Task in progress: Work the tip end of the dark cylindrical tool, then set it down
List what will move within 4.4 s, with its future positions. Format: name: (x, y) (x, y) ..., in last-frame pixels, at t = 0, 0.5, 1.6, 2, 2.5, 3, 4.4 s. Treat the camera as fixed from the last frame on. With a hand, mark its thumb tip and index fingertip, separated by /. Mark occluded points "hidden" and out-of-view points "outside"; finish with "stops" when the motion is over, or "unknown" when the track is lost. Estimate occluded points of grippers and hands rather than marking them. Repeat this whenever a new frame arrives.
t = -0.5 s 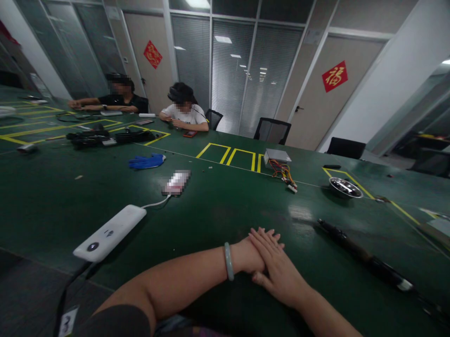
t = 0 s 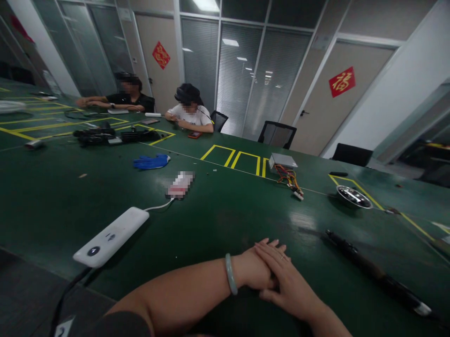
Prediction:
dark cylindrical electric screwdriver with cord: (372, 270) (369, 267) (252, 238) (250, 238) (241, 235) (236, 231) (237, 232)
left hand: (284, 286)/(293, 260) (286, 284)/(293, 257) (280, 243)/(286, 226) (285, 263)/(288, 249) (273, 254)/(274, 245) (271, 249)/(272, 242) (276, 247)/(274, 244)
right hand: (265, 289)/(258, 250) (365, 269)/(377, 258) (269, 254)/(266, 235) (313, 292)/(311, 285) (300, 252)/(297, 251) (291, 244)/(288, 241) (285, 249)/(281, 248)

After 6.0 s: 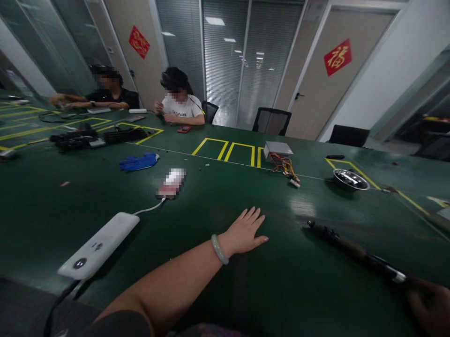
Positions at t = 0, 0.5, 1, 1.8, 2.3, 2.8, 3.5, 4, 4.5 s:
dark cylindrical electric screwdriver with cord: hidden (356, 249) (356, 249) (353, 248) (277, 232) (242, 234) stops
left hand: (268, 240)/(267, 217) (275, 268)/(288, 247) (277, 266)/(291, 247) (279, 268)/(289, 246) (282, 264)/(295, 254) (277, 256)/(289, 240) (278, 250)/(281, 241) (278, 253)/(280, 249) (280, 253)/(285, 244)

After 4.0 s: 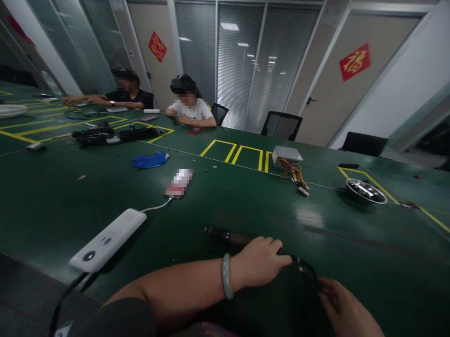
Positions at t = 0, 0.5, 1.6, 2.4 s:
left hand: (284, 266)/(287, 261) (287, 266)/(293, 257) (295, 262)/(290, 258) (298, 265)/(302, 255)
right hand: (323, 292)/(316, 285) (326, 253)/(322, 251) (304, 264)/(302, 262) (301, 257)/(296, 259)

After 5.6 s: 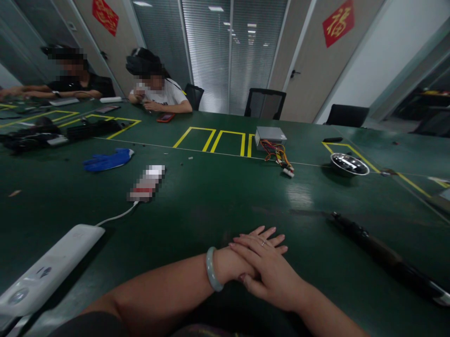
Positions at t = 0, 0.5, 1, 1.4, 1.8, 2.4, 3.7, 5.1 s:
dark cylindrical electric screwdriver with cord: (385, 256) (385, 256) (385, 256) (393, 258) (386, 254) (238, 234) (232, 221) (232, 221)
right hand: (247, 279)/(232, 246) (242, 280)/(233, 247) (243, 279)/(232, 248) (400, 229)/(406, 237) (391, 240)/(402, 256) (271, 225)/(263, 212) (300, 229)/(299, 224) (290, 232)/(286, 230)

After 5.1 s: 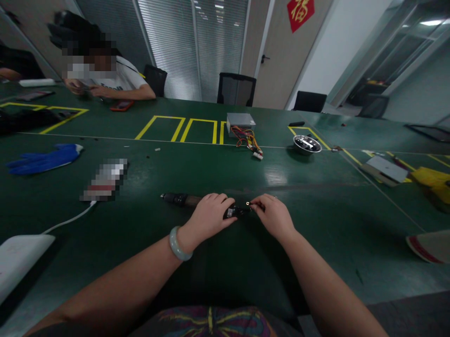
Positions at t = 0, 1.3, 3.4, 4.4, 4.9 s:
dark cylindrical electric screwdriver with cord: (201, 203) (200, 205) hidden (295, 198) (295, 198)
left hand: (237, 219)/(236, 203) (240, 217)/(238, 215) (247, 237)/(252, 212) unknown
right hand: (256, 205)/(253, 204) (251, 215)/(251, 215) unknown

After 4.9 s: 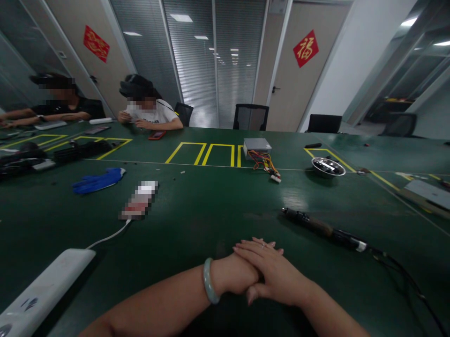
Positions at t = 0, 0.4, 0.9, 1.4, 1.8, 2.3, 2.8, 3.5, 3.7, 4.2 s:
dark cylindrical electric screwdriver with cord: (323, 228) (323, 228) (303, 226) (235, 228) (236, 228) (223, 230) (229, 231) stops
left hand: (271, 292)/(284, 259) (279, 300)/(291, 265) (279, 297)/(290, 268) (273, 251)/(273, 225) (266, 247)/(273, 229) (249, 241)/(255, 232) (263, 243)/(265, 238) stops
right hand: (250, 301)/(237, 250) (322, 236)/(332, 214) (311, 233)/(309, 222) (266, 250)/(257, 224) (311, 264)/(314, 263) (294, 232)/(293, 232) (280, 240)/(276, 238) (277, 243)/(275, 243) stops

